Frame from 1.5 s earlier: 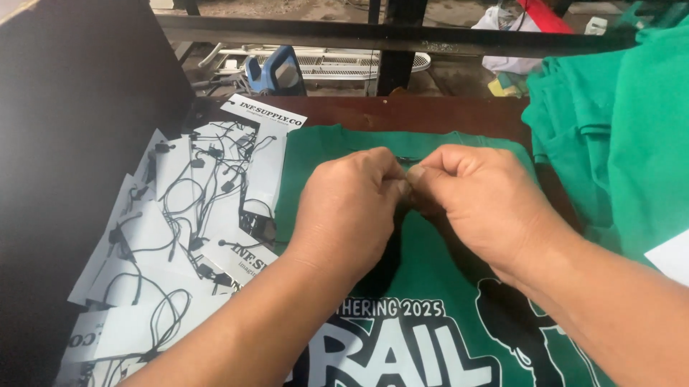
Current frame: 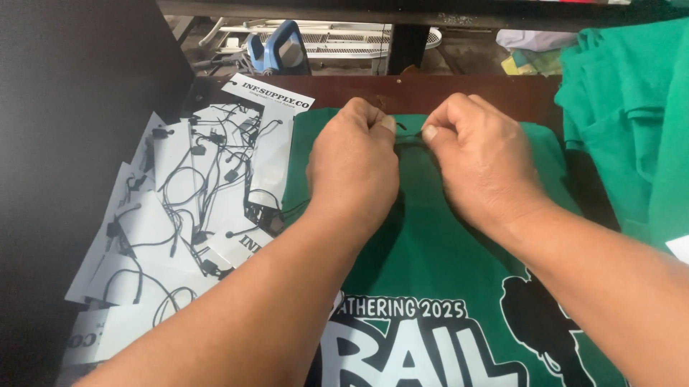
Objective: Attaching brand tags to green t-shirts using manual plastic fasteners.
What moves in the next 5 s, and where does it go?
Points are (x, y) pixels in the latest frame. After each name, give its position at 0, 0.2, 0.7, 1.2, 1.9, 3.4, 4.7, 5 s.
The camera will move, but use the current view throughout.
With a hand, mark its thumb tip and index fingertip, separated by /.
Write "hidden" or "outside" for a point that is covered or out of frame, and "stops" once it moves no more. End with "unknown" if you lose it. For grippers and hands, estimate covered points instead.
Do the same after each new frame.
left hand: (383, 121)/(387, 139) (383, 115)/(388, 135) (382, 128)/(395, 139) (388, 127)/(396, 146) (383, 122)/(388, 133) (392, 125)/(397, 140) (388, 130)/(392, 142) (380, 136)/(394, 145)
right hand: (435, 131)/(433, 138) (435, 131)/(432, 135) (434, 130)/(433, 135) (428, 135)/(417, 127) (446, 130)/(435, 134) (429, 142)/(435, 147) stops

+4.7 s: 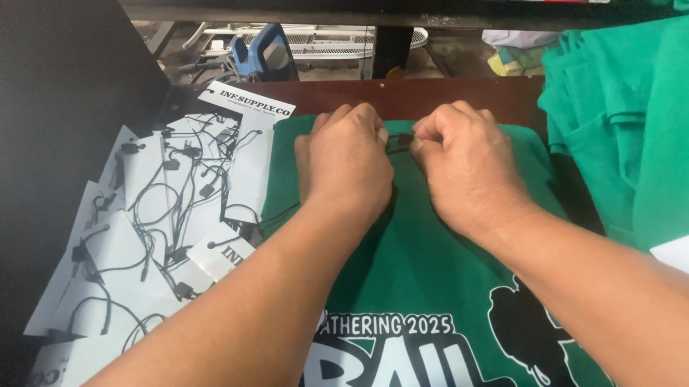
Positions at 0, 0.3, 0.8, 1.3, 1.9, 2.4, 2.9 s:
left hand: (372, 134)/(377, 145) (364, 141)/(378, 149) (364, 143)/(377, 149) (355, 154)/(375, 154) (366, 141)/(382, 152) (362, 146)/(377, 151) (371, 137)/(378, 150)

